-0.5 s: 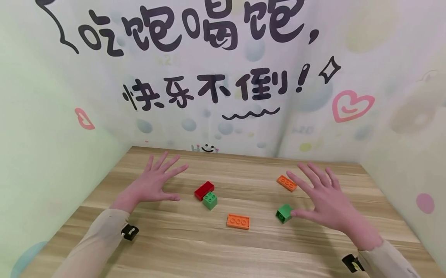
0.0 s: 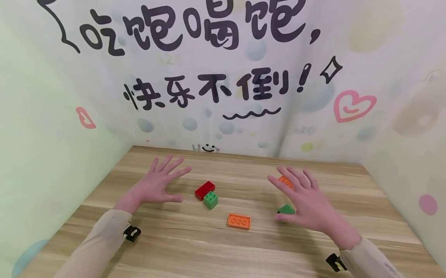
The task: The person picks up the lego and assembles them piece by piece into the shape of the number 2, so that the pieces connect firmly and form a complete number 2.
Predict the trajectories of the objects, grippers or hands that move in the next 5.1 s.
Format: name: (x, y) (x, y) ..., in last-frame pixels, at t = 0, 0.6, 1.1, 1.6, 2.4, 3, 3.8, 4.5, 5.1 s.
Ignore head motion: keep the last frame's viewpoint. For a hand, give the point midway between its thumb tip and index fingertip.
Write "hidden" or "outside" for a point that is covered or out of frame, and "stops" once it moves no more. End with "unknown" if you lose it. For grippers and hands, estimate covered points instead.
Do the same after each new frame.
flat orange lego plate: (238, 222) (238, 222) (238, 222) (238, 222) (238, 222) (240, 219) (242, 212) stops
left hand: (187, 184) (192, 188) (199, 192) (205, 195) (208, 197) (208, 195) (210, 196) stops
right hand: (271, 198) (256, 205) (247, 212) (243, 218) (241, 224) (243, 221) (246, 208) (246, 204) (243, 211)

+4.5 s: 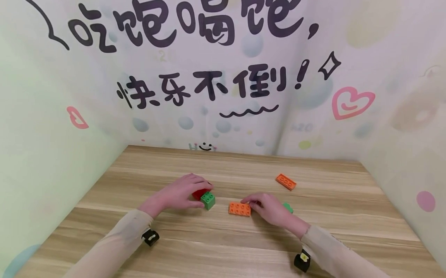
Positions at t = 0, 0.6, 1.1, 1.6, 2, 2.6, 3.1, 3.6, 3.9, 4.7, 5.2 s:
green square lego brick: (208, 201) (208, 201) (208, 201) (208, 200) (208, 200) (208, 201) (208, 202) (210, 201) (213, 200) (221, 201) (226, 204)
left hand: (208, 197) (208, 198) (207, 200) (207, 199) (208, 199) (208, 200) (209, 201) (211, 198) (215, 198) (222, 200) (228, 203)
right hand: (244, 203) (241, 210) stops

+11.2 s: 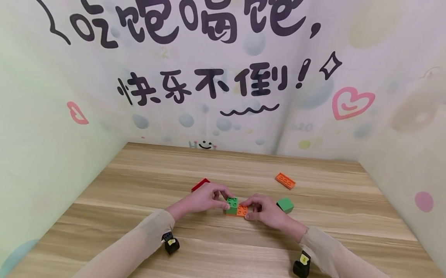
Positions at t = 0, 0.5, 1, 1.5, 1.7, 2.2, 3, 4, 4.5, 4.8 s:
left hand: (231, 204) (231, 203) (226, 196) (212, 186) (208, 186) (202, 185) (201, 188) (199, 188) (197, 189) (195, 190)

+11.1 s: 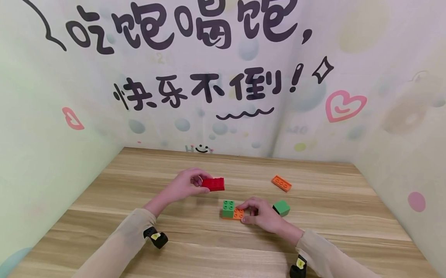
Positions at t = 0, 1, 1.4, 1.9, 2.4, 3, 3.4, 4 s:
red long lego brick: (213, 185) (226, 190) (228, 193) (232, 199) (233, 201) stops
left hand: (210, 186) (222, 191) (225, 194) (228, 199) stops

